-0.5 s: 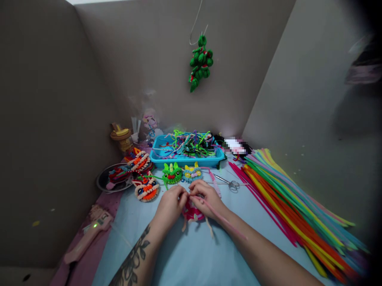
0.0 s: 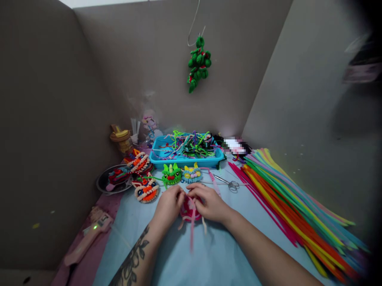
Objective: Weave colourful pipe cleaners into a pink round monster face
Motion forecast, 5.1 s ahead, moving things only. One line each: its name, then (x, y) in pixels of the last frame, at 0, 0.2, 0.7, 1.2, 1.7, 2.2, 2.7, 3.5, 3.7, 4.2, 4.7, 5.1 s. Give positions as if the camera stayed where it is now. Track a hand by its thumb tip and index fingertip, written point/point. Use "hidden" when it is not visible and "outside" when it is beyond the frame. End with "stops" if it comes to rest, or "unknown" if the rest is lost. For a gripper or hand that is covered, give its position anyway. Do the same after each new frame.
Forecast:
pink round pipe-cleaner monster face: (190, 211) (191, 209) (190, 210) (191, 211) (194, 213) (195, 215) (193, 217) (193, 217) (194, 219) (196, 216) (201, 204) (206, 214)
light pink pipe cleaner: (193, 226) (194, 206) (204, 229) (203, 240) (211, 225) (200, 241) (209, 244) (205, 243) (185, 243) (166, 230) (175, 190) (171, 186)
left hand: (183, 192)/(184, 198) (183, 192)/(185, 198) (184, 194)/(186, 199) (185, 193)/(186, 198) (185, 195)/(187, 197) (187, 194)/(188, 198) (187, 194)/(187, 199) (186, 194)/(186, 199) (185, 195)/(187, 200) (182, 190)/(185, 190) (180, 193)/(180, 192) (172, 182)/(169, 185)
right hand: (198, 201)/(187, 200) (198, 199)/(189, 201) (194, 195)/(191, 195) (192, 197)/(187, 197) (190, 195)/(191, 197) (189, 197)/(189, 197) (189, 203)/(191, 201) (189, 202)/(189, 202) (187, 203)/(190, 203) (189, 196)/(194, 200) (196, 186)/(200, 191) (198, 196)/(200, 197)

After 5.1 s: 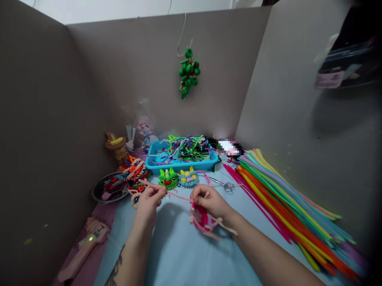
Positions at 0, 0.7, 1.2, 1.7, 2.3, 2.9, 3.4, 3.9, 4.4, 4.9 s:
pink round pipe-cleaner monster face: (202, 218) (198, 226) (186, 206) (179, 193) (181, 192) (182, 194) (182, 199) (184, 201) stops
light pink pipe cleaner: (167, 191) (181, 199) (168, 172) (183, 181) (199, 168) (187, 169) (189, 173) (191, 174) (193, 177) (189, 190)
left hand: (167, 188)/(165, 191) (181, 193)/(181, 190) (182, 197)/(189, 184) (183, 193)/(179, 182) (183, 195)/(177, 180) (191, 201)/(179, 177) (192, 205)/(187, 184) (192, 207)/(190, 186) (194, 210)/(191, 187) (185, 203)/(188, 184)
right hand: (193, 200)/(195, 201) (194, 206)/(195, 207) (192, 198)/(192, 198) (187, 199)/(185, 192) (191, 190)/(193, 190) (188, 198)/(190, 196) (192, 196)/(192, 185) (191, 194)/(192, 197) (191, 193)/(196, 199) (190, 195)/(194, 200)

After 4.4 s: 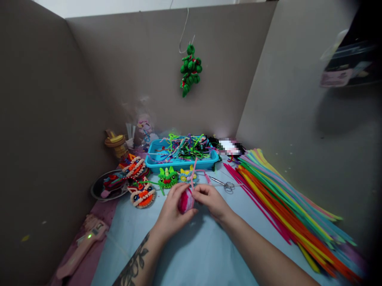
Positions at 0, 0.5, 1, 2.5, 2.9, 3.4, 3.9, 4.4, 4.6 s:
pink round pipe-cleaner monster face: (186, 201) (185, 198) (182, 198) (183, 198) (184, 199) (187, 197) (182, 203) (180, 197) (180, 197)
light pink pipe cleaner: (193, 176) (188, 189) (186, 190) (196, 176) (193, 175) (192, 178) (181, 182) (170, 194) (173, 188)
left hand: (194, 209)/(191, 186) (185, 201)/(188, 183) (192, 206)/(179, 178) (187, 207)/(181, 180) (186, 208)/(182, 180) (177, 188)/(174, 179) (188, 197)/(184, 184) (189, 214)/(184, 183) (188, 214)/(183, 185)
right hand: (191, 192)/(196, 198) (190, 194)/(193, 199) (193, 196)/(187, 194) (190, 196)/(193, 199) (189, 198)/(194, 201) (192, 192)/(198, 197) (186, 202)/(188, 208) (188, 207)/(185, 211) (189, 210)/(184, 211)

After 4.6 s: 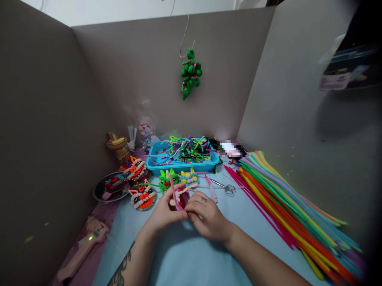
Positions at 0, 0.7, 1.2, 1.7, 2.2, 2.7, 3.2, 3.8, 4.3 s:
pink round pipe-cleaner monster face: (180, 199) (183, 202) (185, 203) (189, 197) (181, 199) stops
light pink pipe cleaner: (173, 191) (192, 194) (192, 189) (197, 188) (189, 196) (193, 195) (190, 192) hidden hidden
left hand: (189, 217)/(184, 187) (189, 211)/(189, 187) (191, 214)/(188, 185) (180, 195)/(176, 180) (193, 212)/(179, 178) (186, 207)/(181, 180) (184, 205)/(180, 181) (192, 214)/(183, 184) (194, 214)/(184, 185)
right hand: (190, 212)/(184, 214) (191, 204)/(187, 199) (189, 201)/(191, 202) (194, 193)/(196, 197) (188, 205)/(190, 209) (191, 204)/(192, 207) (186, 203)/(188, 208) (188, 206)/(186, 203) (190, 204)/(187, 207)

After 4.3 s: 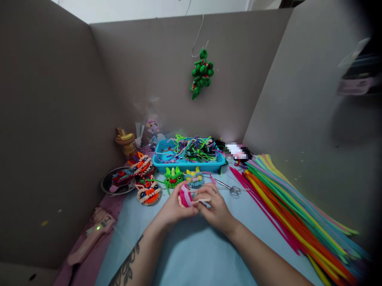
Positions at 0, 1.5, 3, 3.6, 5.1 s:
pink round pipe-cleaner monster face: (186, 196) (190, 207) (186, 194) stops
left hand: (201, 211)/(190, 183) (201, 228)/(200, 196) (192, 199)/(179, 176) (188, 200)/(182, 177) (193, 203)/(187, 182)
right hand: (196, 202)/(194, 204) (198, 218)/(193, 217) (196, 195)/(197, 196) (198, 197)/(195, 199) (200, 197)/(192, 197)

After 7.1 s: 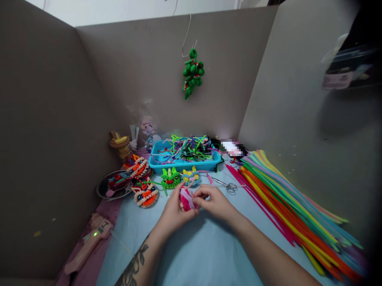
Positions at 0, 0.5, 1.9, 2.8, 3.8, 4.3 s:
pink round pipe-cleaner monster face: (187, 199) (189, 199) (180, 193) (186, 197) (187, 198) (192, 205)
left hand: (197, 210)/(186, 183) (188, 204)/(187, 183) (190, 198)/(175, 177) (196, 206)/(185, 181) (188, 198)/(184, 182) (188, 199)/(190, 198)
right hand: (195, 199)/(194, 203) (196, 198)/(197, 203) (196, 194)/(194, 190) (190, 200)/(189, 193) (194, 198)/(196, 203) (195, 196)/(196, 200)

